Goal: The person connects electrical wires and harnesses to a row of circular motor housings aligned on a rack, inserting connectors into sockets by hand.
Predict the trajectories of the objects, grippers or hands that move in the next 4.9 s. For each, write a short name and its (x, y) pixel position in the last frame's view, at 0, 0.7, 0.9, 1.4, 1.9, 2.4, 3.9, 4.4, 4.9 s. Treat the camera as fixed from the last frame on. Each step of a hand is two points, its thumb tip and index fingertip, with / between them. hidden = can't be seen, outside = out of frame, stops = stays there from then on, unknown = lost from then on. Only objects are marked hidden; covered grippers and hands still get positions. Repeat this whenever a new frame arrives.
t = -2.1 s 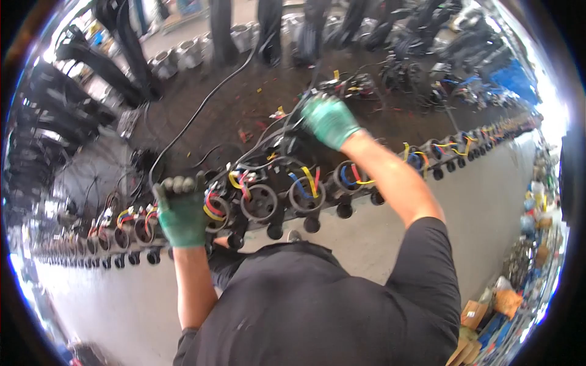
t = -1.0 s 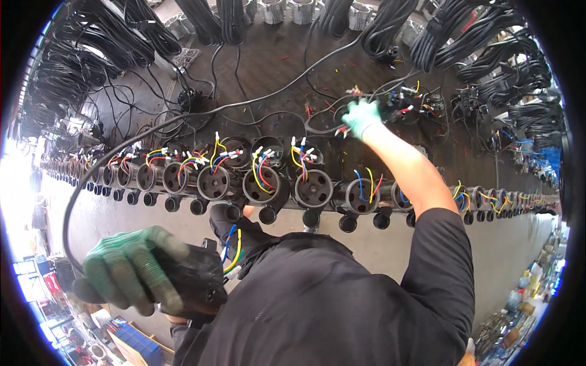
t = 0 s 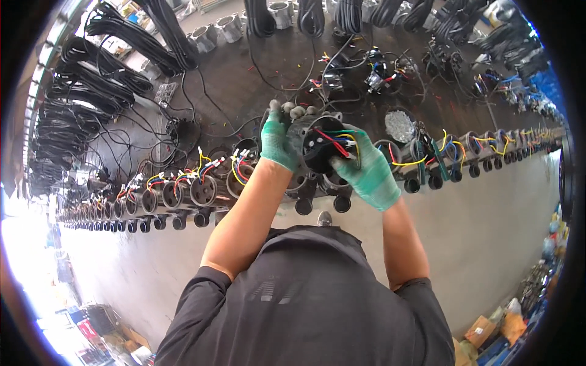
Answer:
black motor end cap with cord and colored wires: (322, 144) (273, 206) (280, 214) (245, 233) (225, 260) (359, 174) (300, 105) (315, 124) (315, 124)
left hand: (275, 96)/(291, 105) (213, 137)/(223, 159) (216, 142)/(226, 166) (208, 140)/(212, 168) (236, 138)/(238, 172) (289, 135)/(292, 150) (332, 125)/(335, 120) (339, 147)/(340, 140) (348, 163)/(349, 156)
right hand: (333, 159)/(340, 127) (364, 162)/(351, 176) (341, 168)/(323, 190) (398, 198)/(393, 203) (319, 229)/(317, 220) (358, 141)/(355, 136) (355, 115)/(365, 120) (360, 161)/(360, 157) (365, 171)/(359, 166)

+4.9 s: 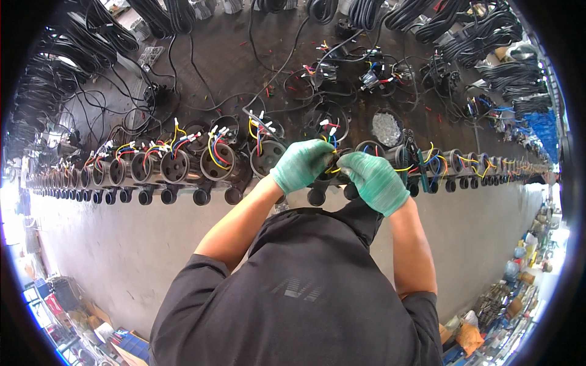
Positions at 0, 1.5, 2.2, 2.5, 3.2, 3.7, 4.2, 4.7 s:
round container of clear wire caps: (386, 128) (386, 128) (386, 128) (386, 128) (347, 126) (347, 118) stops
small clear wire cap: hidden hidden hidden hidden hidden hidden (356, 101) (336, 138)
left hand: (329, 156)/(332, 150) (328, 153)/(333, 148) (327, 153)/(332, 146) (324, 153)/(326, 146) (324, 149)/(326, 141) (323, 146)/(325, 139) stops
right hand: (347, 168)/(342, 163) (341, 155)/(340, 152) (338, 151)/(340, 152) (357, 124)/(362, 124) (358, 130)/(355, 132) (354, 129)/(354, 125) (356, 105)/(351, 102) (337, 143)/(336, 136)

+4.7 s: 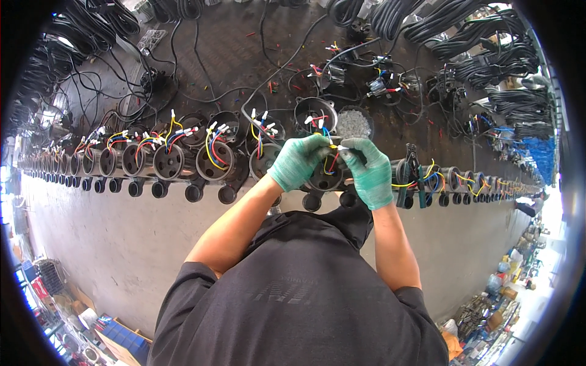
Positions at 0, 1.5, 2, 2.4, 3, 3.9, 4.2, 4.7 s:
green-handled crimping pliers: (413, 174) (356, 171) (343, 168) (343, 167) (415, 167) (412, 176) stops
small clear wire cap: (342, 147) (335, 146) (332, 146) (334, 149) (337, 154) (319, 160) hidden hidden
left hand: (329, 151)/(331, 145) (330, 152)/(333, 147) (327, 154)/(330, 149) (329, 154)/(331, 149) (330, 159)/(335, 155) (335, 161)/(329, 160) (327, 149)/(332, 134) (323, 146)/(329, 135)
right hand: (343, 152)/(342, 145) (358, 188)/(362, 152) (344, 186)/(349, 151) (338, 189)/(346, 153) (405, 171)/(421, 152) (344, 148)/(344, 146) (338, 148)/(339, 143) (326, 143)/(333, 137)

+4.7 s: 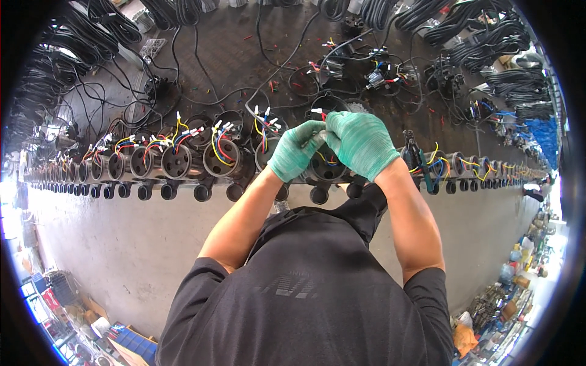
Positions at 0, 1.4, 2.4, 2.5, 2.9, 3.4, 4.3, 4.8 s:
left hand: (326, 137)/(331, 127) (332, 140)/(334, 131) (334, 147)/(339, 138) (334, 148)/(339, 139) (333, 147)/(337, 139) (335, 149)/(340, 140) (329, 143)/(332, 135) (329, 142)/(330, 134)
right hand: (328, 133)/(335, 128) (347, 164)/(345, 159) (346, 144)/(349, 143) (346, 144)/(346, 147) (354, 144)/(349, 134) (350, 147)/(344, 153) (364, 99)/(370, 109) (356, 127)/(356, 124)

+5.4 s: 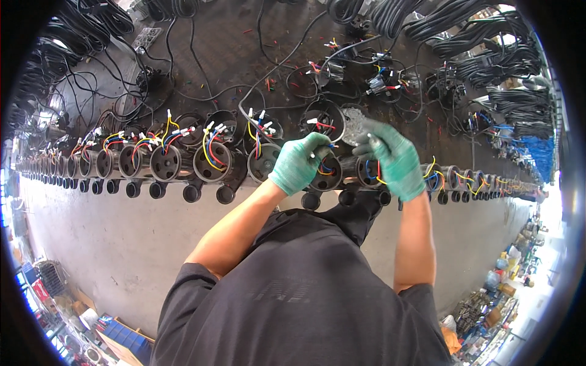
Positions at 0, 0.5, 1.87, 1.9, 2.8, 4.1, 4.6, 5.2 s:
black motor end cap with cord and colored wires: (321, 121) (321, 121) (321, 121) (321, 121) (321, 121) (321, 121) (340, 129) (343, 132)
green-handled crimping pliers: (411, 185) (411, 185) (401, 169) (389, 171) (339, 168) (412, 176) stops
small clear wire cap: (370, 135) (346, 147) (336, 148) (335, 147) hidden (322, 155) (325, 162) (323, 163)
left hand: (326, 150)/(327, 142) (326, 149)/(328, 141) (325, 150)/(327, 143) (325, 150)/(327, 143) (326, 153)/(330, 143) (317, 160)/(325, 152) (320, 167)/(328, 157) (323, 168)/(326, 161)
right hand: (373, 138)/(364, 127) (346, 152)/(346, 143) (395, 186)/(408, 151) (387, 186)/(397, 152) (338, 185)/(344, 158) (357, 154)/(353, 142) (340, 159)/(331, 143) (344, 166)/(343, 153)

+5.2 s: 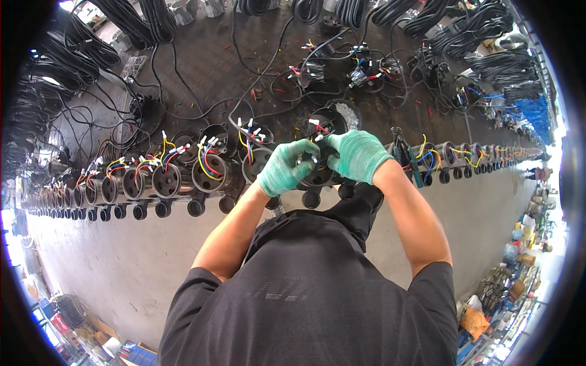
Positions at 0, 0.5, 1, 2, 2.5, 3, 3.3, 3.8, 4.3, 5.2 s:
black motor end cap with cord and colored wires: (326, 125) (325, 123) (323, 122) (327, 126) (314, 124) (315, 125) (313, 124) (318, 124) (321, 127) (322, 128)
left hand: (315, 164)/(317, 157) (316, 154)/(315, 128) (307, 148)/(306, 134) (305, 144)/(313, 134) (310, 144)/(319, 135) (313, 147)/(320, 141) (312, 143)/(317, 137) (317, 153)/(324, 144) (318, 157)/(323, 151) (317, 160)/(326, 151)
right hand: (336, 159)/(333, 147) (335, 151)/(329, 144) (328, 153)/(327, 146) (336, 150)/(336, 145) (333, 138)/(334, 134) (309, 158)/(310, 170) (320, 162)/(320, 162) (341, 175)/(337, 168) (341, 158)/(336, 152) (333, 153)/(330, 159)

